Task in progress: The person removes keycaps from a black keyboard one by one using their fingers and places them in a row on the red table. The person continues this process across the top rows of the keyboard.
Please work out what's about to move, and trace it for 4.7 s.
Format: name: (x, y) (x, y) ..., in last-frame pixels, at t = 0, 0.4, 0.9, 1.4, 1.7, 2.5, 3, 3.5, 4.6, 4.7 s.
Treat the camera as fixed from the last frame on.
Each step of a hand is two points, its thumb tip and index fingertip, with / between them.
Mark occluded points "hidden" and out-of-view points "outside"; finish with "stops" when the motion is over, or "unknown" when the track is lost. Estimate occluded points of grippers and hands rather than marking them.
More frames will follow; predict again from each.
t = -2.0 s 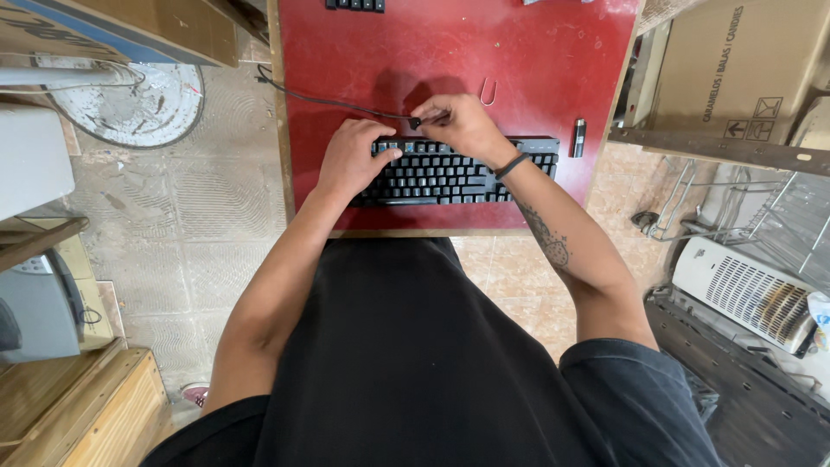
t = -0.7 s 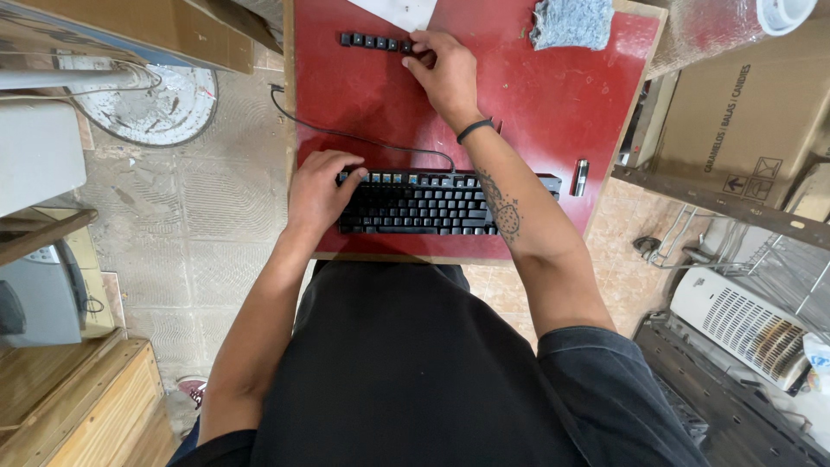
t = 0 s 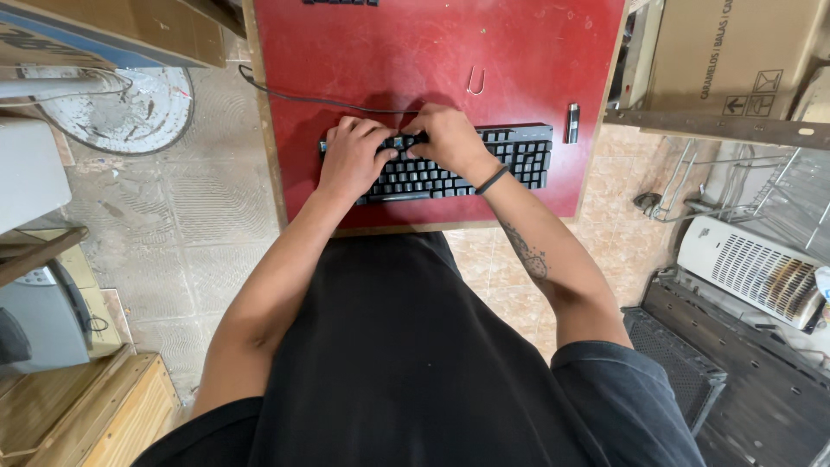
black keycap: (409, 140) (410, 140) (421, 113) (391, 9) outside hidden hidden hidden outside outside
black keycap: hidden hidden hidden hidden hidden (419, 142) (424, 144) (442, 101) (400, 3) (400, 3)
left hand: (395, 151)/(391, 133) (398, 149)/(391, 133) (396, 153)/(395, 133) (365, 149)/(361, 135) (361, 147)/(355, 133) (413, 158)/(404, 131) stops
right hand: (410, 149)/(405, 129) (409, 147)/(410, 137) (424, 121)/(414, 106) (392, 17)/outside (390, 8)/outside (421, 157)/(416, 132) (417, 147)/(421, 138) (433, 118)/(434, 105) (433, 47)/(427, 31) (434, 86)/(430, 76)

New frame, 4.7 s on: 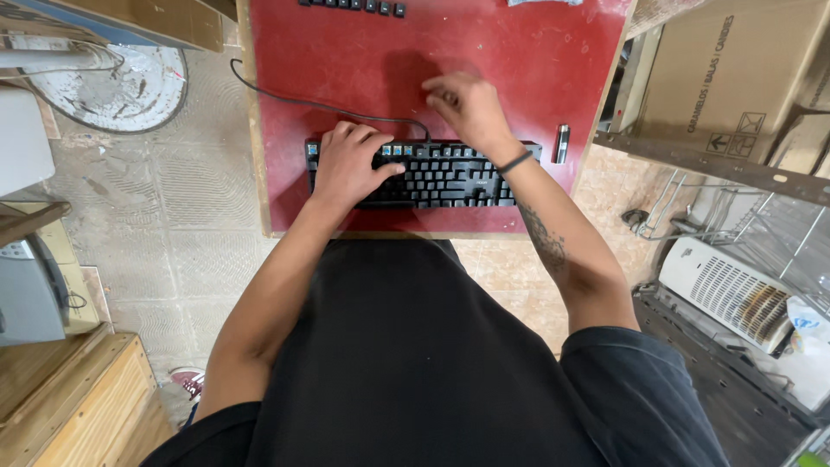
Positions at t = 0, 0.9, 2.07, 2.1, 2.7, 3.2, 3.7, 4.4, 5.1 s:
black keycap: hidden (422, 153) (443, 105) (442, 99) (416, 5) (416, 13) stops
left hand: (402, 168)/(390, 138) (410, 169)/(398, 140) (412, 167)/(399, 138) (413, 167)/(399, 138) (398, 170)/(393, 135) (415, 168)/(407, 136) (424, 163)/(409, 136) (422, 163)/(409, 136) (434, 149)/(434, 125)
right hand: (428, 96)/(425, 85) (420, 156)/(428, 152) (434, 114)/(436, 102) (434, 106)/(438, 95) (419, 10)/outside (455, 82)/(451, 71) (436, 158)/(434, 138) (433, 155)/(443, 148) (432, 149)/(431, 129)

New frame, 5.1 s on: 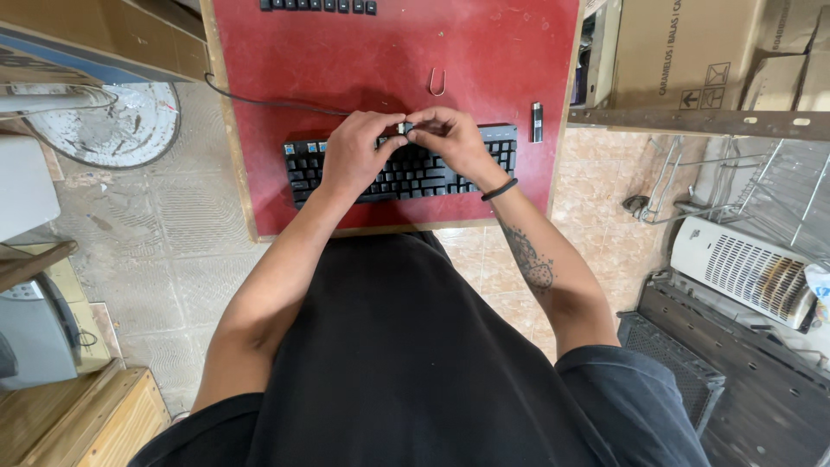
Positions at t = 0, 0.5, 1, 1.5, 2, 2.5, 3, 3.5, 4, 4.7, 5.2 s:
black keycap: (409, 127) (398, 136) (393, 130) (395, 123) (395, 120) (431, 129) (460, 136) (466, 123) (462, 125) (417, 116) (401, 102)
blue keyboard switch: (402, 128) (391, 138) (386, 131) (382, 126) (385, 119) (396, 136) (408, 137) (406, 140) hidden hidden hidden
left hand: (406, 137)/(403, 113) (395, 137)/(394, 126) (387, 136)/(384, 121) (387, 132)/(384, 116) (388, 123)/(385, 107) (399, 138)/(398, 130) (408, 139)/(409, 134) (410, 137)/(405, 141) (408, 144)/(404, 136) (411, 118)/(411, 109) (399, 108)/(397, 89)
right hand: (404, 137)/(401, 118) (389, 143)/(394, 126) (383, 135)/(389, 122) (392, 125)/(392, 115) (384, 119)/(384, 121) (440, 115)/(429, 113) (476, 137)/(459, 129) (478, 122)/(461, 110) (474, 123)/(450, 108) (412, 133)/(414, 86) (401, 115)/(403, 86)

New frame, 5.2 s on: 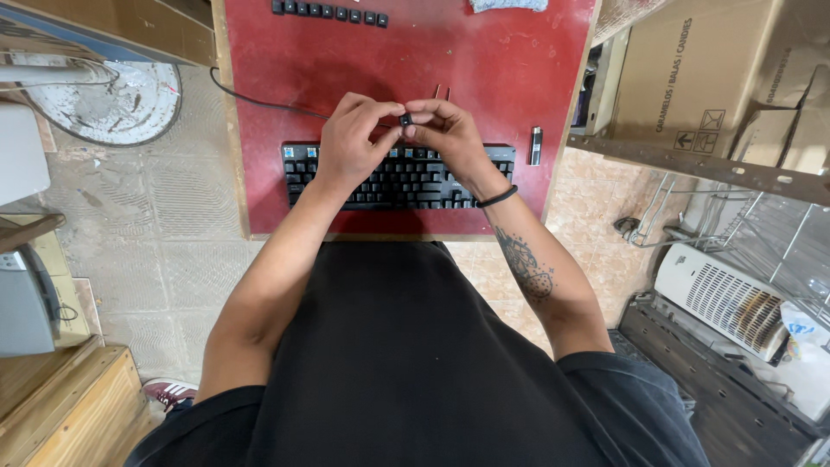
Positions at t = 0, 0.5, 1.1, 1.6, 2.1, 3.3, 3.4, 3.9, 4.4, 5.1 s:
black keycap: (405, 119) (398, 98) (398, 25) (396, 26) (396, 26) (396, 26) (396, 26) (396, 26) (396, 26) hidden
black keycap: hidden hidden (420, 148) (420, 148) (420, 148) (423, 144) (426, 137) (427, 146) (423, 152) (459, 138)
left hand: (402, 124)/(402, 107) (385, 121)/(379, 86) (365, 182)/(363, 146) (365, 178)/(363, 146) (397, 162)/(392, 137) (406, 163)/(402, 139) (408, 162)/(402, 136) (419, 144)/(417, 132) (420, 153)/(417, 143) (410, 149)/(414, 137)
right hand: (403, 130)/(408, 102) (400, 105)/(399, 93) (400, 32)/(398, 17) (424, 52)/(421, 36) (423, 155)/(423, 138) (418, 151)/(417, 137) (422, 145)/(422, 130) (416, 154)/(421, 133) (416, 154)/(423, 146) (458, 138)/(445, 129)

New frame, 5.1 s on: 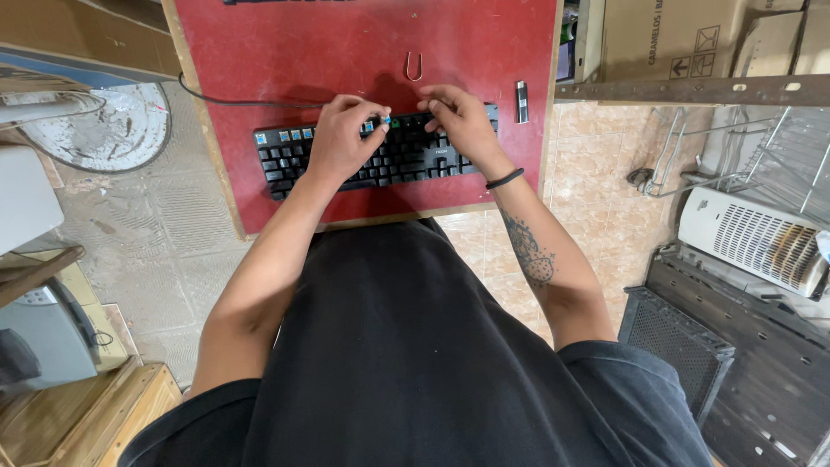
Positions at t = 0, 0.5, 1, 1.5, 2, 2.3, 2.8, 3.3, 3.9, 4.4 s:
left hand: (385, 124)/(386, 111) (394, 129)/(395, 120) (391, 128)/(390, 123) (394, 121)/(392, 120) (389, 122)/(392, 119) (385, 124)/(389, 121) (342, 123)/(347, 117) (343, 124)/(348, 121) (346, 126)/(350, 122) (354, 130)/(354, 120)
right hand: (434, 105)/(419, 98) (439, 107)/(433, 98) (437, 107)/(432, 98) (438, 109)/(433, 99) (434, 109)/(426, 98) (430, 107)/(421, 99) (396, 118)/(397, 107) (393, 124)/(394, 112) (395, 108)/(395, 107) (397, 120)/(399, 111)

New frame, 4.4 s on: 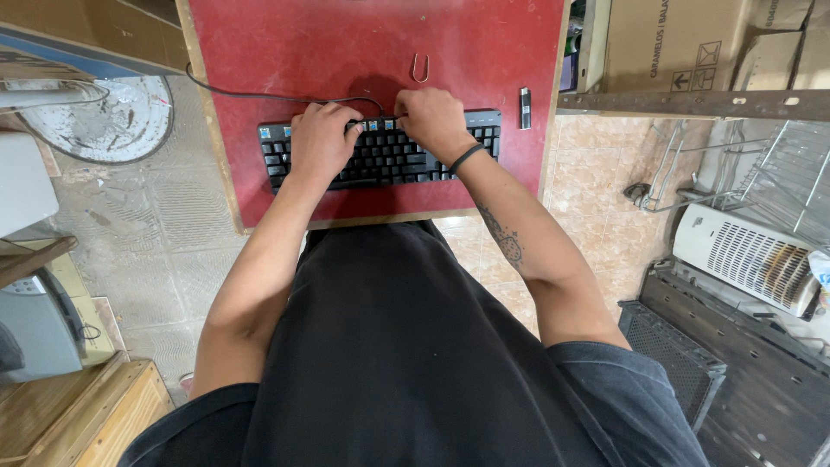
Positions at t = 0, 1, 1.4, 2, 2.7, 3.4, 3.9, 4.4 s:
left hand: (359, 128)/(360, 118) (350, 134)/(351, 124) (350, 133)/(353, 123) (358, 128)/(360, 120) (386, 121)/(384, 107) (392, 133)/(393, 120) (391, 136)/(389, 124) (377, 127)/(378, 130)
right hand: (402, 120)/(405, 111) (396, 127)/(395, 128) (398, 109)/(406, 111) (394, 127)/(395, 128) (382, 113)/(389, 117) (426, 84)/(425, 89) (434, 85)/(433, 95) (434, 85)/(434, 95)

